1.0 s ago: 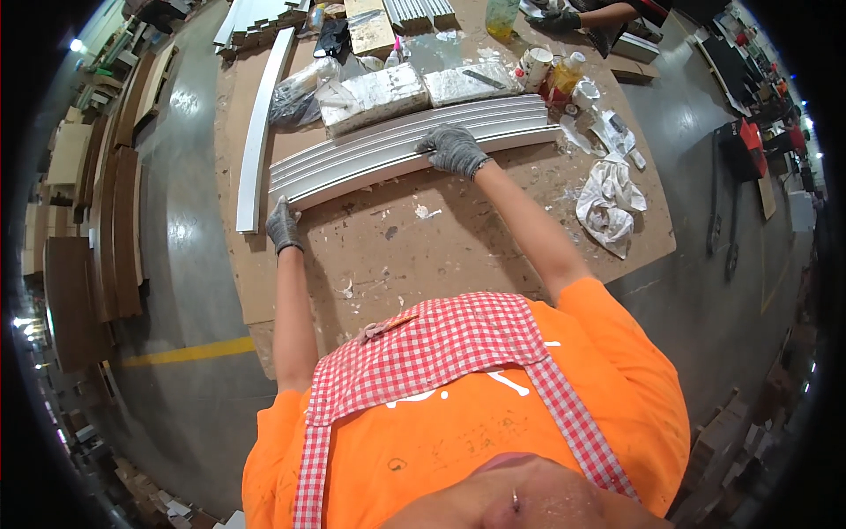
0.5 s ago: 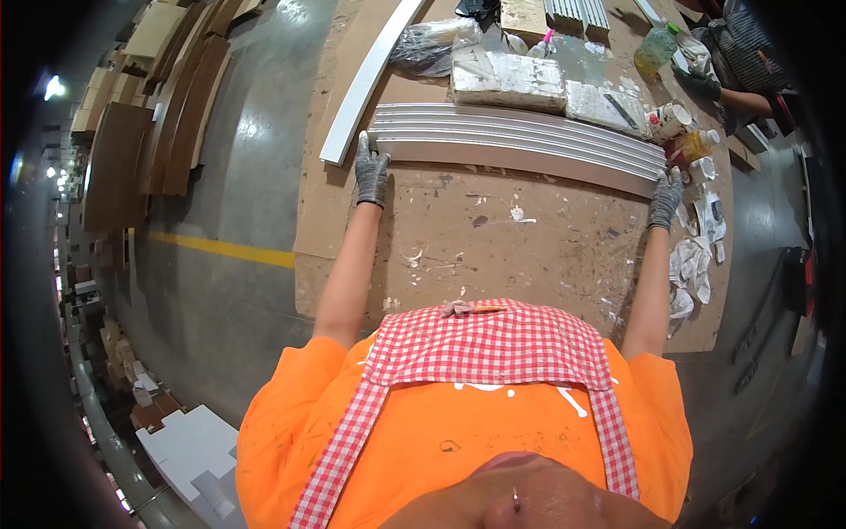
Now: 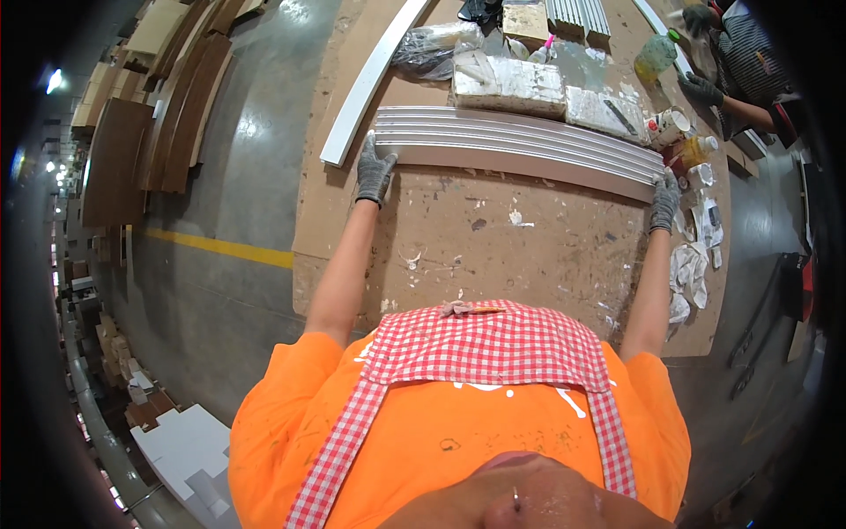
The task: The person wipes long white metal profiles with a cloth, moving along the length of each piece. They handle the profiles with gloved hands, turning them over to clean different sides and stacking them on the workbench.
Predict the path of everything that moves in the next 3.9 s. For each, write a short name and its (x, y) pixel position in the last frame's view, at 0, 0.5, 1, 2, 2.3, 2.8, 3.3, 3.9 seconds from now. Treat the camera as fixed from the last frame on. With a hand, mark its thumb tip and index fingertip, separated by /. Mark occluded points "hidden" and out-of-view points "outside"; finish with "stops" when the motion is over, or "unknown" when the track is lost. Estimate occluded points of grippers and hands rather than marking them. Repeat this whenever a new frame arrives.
long white metal profile: (368, 74) (387, 50) (367, 54) (304, 237) (299, 241) (518, 312) (567, 358) (572, 345)
left hand: (393, 156)/(371, 131) (355, 127)/(332, 124) (327, 113)/(314, 118) (323, 292)/(309, 285) (319, 298)/(299, 287) (394, 317)/(383, 290) (442, 314)/(449, 283) (448, 300)/(456, 269)
right hand: (656, 174)/(665, 167) (614, 234)/(622, 221) (596, 256)/(602, 243) (498, 283)/(495, 268) (467, 277)/(463, 258) (567, 285)/(555, 269) (580, 321)/(577, 317) (598, 316)/(596, 316)

